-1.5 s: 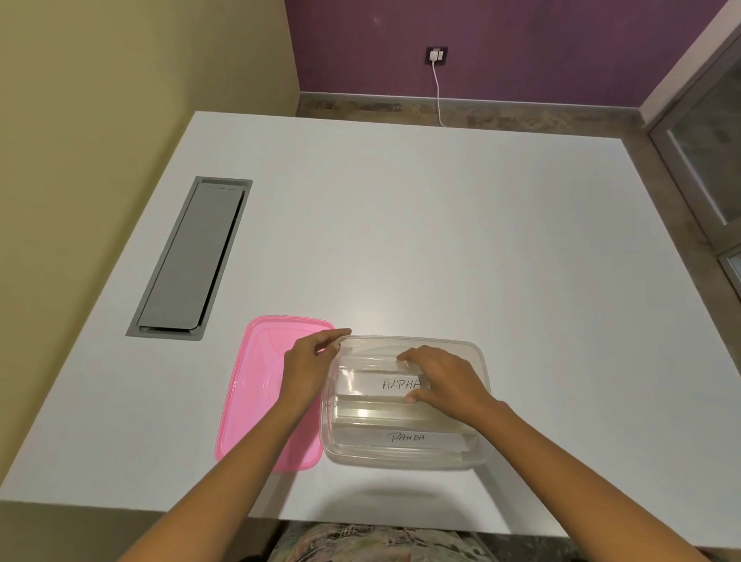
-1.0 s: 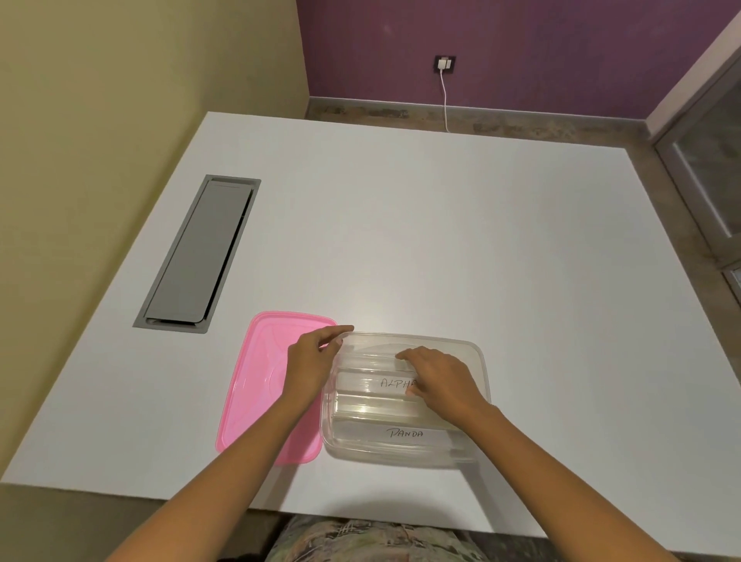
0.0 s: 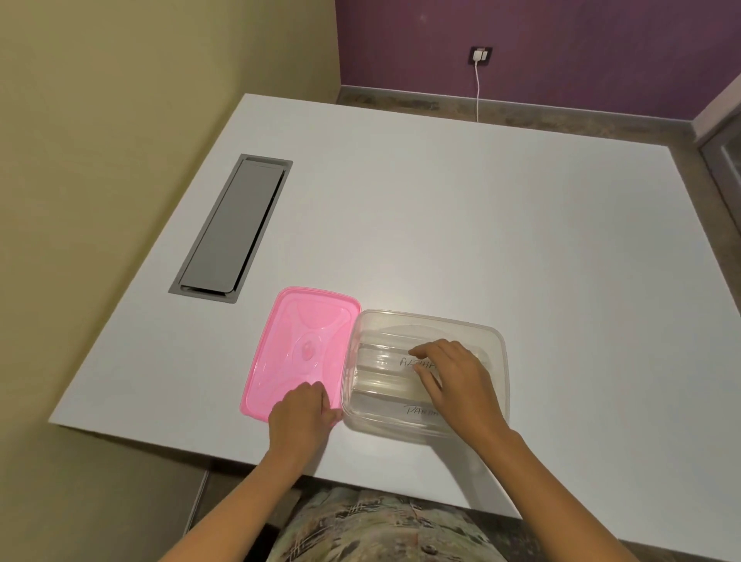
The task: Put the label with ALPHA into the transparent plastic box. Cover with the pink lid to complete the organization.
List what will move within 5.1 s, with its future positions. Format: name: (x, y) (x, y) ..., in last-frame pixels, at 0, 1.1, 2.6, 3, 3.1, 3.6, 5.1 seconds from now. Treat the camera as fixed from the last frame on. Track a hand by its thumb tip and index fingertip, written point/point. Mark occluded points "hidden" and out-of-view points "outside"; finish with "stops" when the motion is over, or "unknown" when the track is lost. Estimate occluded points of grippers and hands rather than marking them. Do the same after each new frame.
pink plastic lid: (306, 351) (330, 274) (429, 374) stops
left hand: (338, 408)/(324, 411) (215, 239)/(234, 228) (366, 308)/(370, 311) (366, 306)/(370, 310) (366, 306)/(368, 310) (364, 306)/(368, 309) (339, 345)/(347, 367)
right hand: (419, 366)/(413, 356) (441, 299)/(438, 281) (502, 377)/(510, 367) (498, 367)/(509, 361) (499, 350)/(506, 351) (500, 318)/(488, 333) (502, 325)/(492, 331)

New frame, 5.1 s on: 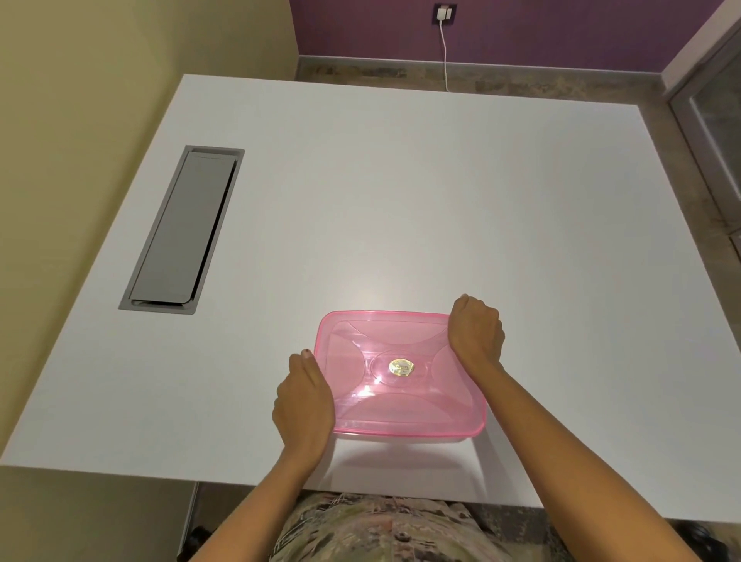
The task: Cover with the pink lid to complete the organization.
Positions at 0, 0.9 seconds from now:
right hand: (474, 313)/(465, 320) (496, 361)/(480, 377)

